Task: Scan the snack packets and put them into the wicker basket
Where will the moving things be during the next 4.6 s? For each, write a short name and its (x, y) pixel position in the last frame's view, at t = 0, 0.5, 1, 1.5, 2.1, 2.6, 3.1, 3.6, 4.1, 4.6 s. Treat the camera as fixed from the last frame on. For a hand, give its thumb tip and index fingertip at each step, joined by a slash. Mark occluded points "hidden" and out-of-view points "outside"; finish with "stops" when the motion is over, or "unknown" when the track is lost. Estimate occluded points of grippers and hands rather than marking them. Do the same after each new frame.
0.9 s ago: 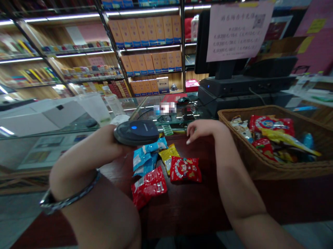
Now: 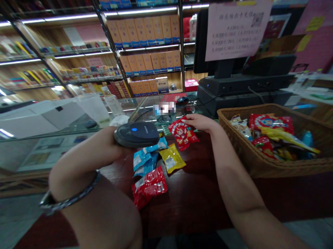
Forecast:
dark gray barcode scanner: (137, 135) (140, 135) (144, 131) (140, 130) (134, 129) (131, 129) (138, 133) (139, 132) (135, 130) (131, 130)
red snack packet: (184, 133) (197, 116) (198, 119) (198, 107) (257, 121) stops
yellow snack packet: (172, 158) (172, 158) (172, 158) (172, 158) (172, 158) (172, 160) (185, 129) (189, 119) (241, 90) (247, 126)
left hand: (136, 148)/(146, 140) (140, 150)/(149, 139) (148, 145)/(152, 136) (145, 143)/(150, 134) (139, 143)/(143, 133) (137, 143)/(143, 131) (139, 147)/(147, 137) (141, 147)/(146, 138) (136, 147)/(147, 135) (136, 144)/(143, 133)
right hand: (182, 123)/(180, 125) (189, 107)/(184, 110) (190, 106)/(183, 109) (202, 99)/(197, 99) (206, 100)/(204, 97) (170, 161)/(172, 152) (184, 124)/(187, 119) (190, 113)/(193, 110) (246, 94)/(242, 79) (199, 114)/(195, 106)

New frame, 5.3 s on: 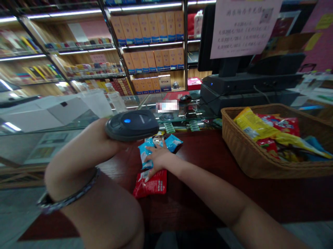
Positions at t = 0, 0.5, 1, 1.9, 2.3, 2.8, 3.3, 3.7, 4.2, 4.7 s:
blue snack packet: (146, 150) (168, 140) (169, 133) (190, 108) (225, 118) (308, 141) stops
red snack packet: (151, 183) (151, 183) (151, 183) (151, 183) (151, 183) (151, 183) (151, 174) (168, 131) (175, 125) (176, 125)
blue snack packet: (173, 144) hidden hidden (190, 136) stops
blue snack packet: (148, 164) (177, 151) stops
right hand: (150, 180)/(144, 161) (168, 141)/(172, 134) (172, 138)/(165, 126) (193, 116)/(190, 96) (245, 96)/(293, 77) (155, 161)/(161, 156) (154, 181)/(153, 173) (165, 135)/(165, 113) (175, 128)/(170, 109) (176, 128)/(170, 109)

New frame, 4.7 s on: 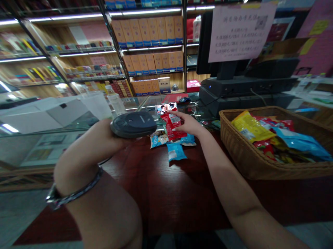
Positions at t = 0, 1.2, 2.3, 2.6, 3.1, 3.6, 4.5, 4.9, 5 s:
red snack packet: (174, 127) (307, 148) stops
blue snack packet: (188, 140) (188, 140) (181, 128) (181, 126) (181, 126) (285, 92) (296, 129) stops
blue snack packet: (176, 152) (176, 152) (176, 152) (176, 152) (176, 152) (176, 152) (172, 157) (170, 154) (172, 152)
left hand: (140, 138)/(145, 129) (135, 140)/(142, 129) (138, 140)/(143, 132) (139, 141)/(144, 133) (139, 140)/(144, 130) (137, 140)/(143, 132) (136, 139)/(143, 130) (134, 140)/(140, 132) (135, 140)/(139, 134)
right hand: (175, 130)/(169, 111) (193, 123)/(194, 124) (184, 129)/(178, 113) (183, 130)/(177, 111) (184, 129)/(177, 110) (257, 99)/(287, 82) (172, 162)/(174, 152) (174, 155)/(164, 143) (176, 152)/(164, 141)

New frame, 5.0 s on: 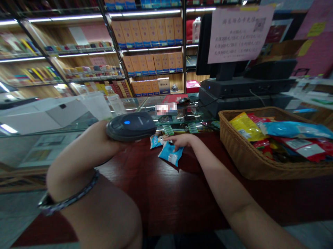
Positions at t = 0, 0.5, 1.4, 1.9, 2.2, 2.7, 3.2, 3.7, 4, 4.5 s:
blue snack packet: (171, 153) (177, 121) (246, 87) (297, 125) (297, 125) (297, 125) (297, 125) (297, 125) (297, 125) hidden
blue snack packet: (157, 141) (157, 141) (157, 141) (157, 141) (159, 141) (160, 144) (171, 130) (174, 118) (178, 116) (223, 89)
left hand: (135, 140)/(139, 135) (136, 139)/(138, 137) (136, 138)/(140, 129) (134, 139)/(139, 130) (137, 139)/(141, 129) (134, 140)/(140, 131) (135, 140)/(141, 129) (137, 141)/(140, 135) (139, 141)/(140, 134) (134, 138)/(138, 127)
right hand: (175, 152)/(163, 141) (183, 130)/(176, 113) (220, 97)/(244, 82) (230, 94)/(253, 70) (163, 142)/(163, 134) (165, 148)/(164, 140) (179, 128)/(172, 118) (181, 121)/(176, 111) (184, 120)/(178, 108) (214, 102)/(218, 88)

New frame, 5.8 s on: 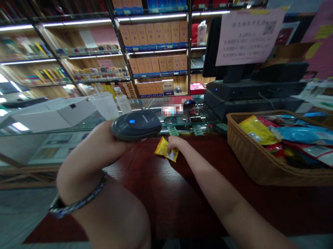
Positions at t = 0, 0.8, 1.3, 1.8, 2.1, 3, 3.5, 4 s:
dark gray barcode scanner: (136, 126) (150, 128) (149, 127) (148, 126) (148, 127) (135, 127) (141, 125) (135, 122)
yellow snack packet: hidden (206, 109) (205, 109) hidden hidden (256, 124) stops
left hand: (142, 139)/(147, 128) (150, 141)/(158, 140) (148, 140)/(157, 133) (150, 138)/(157, 129) (149, 137)/(151, 138) (142, 138)/(146, 125) (142, 138)/(148, 129) (144, 138)/(144, 122)

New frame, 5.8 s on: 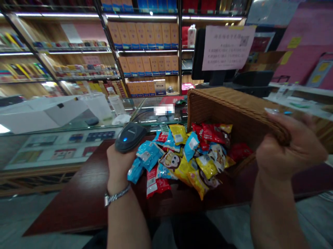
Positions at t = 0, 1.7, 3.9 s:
dark gray barcode scanner: (131, 138) (137, 132) (139, 112)
brown wicker basket: hidden (205, 88) (251, 129)
left hand: (139, 143)/(134, 144) (147, 138)/(142, 139) (148, 122)/(145, 112)

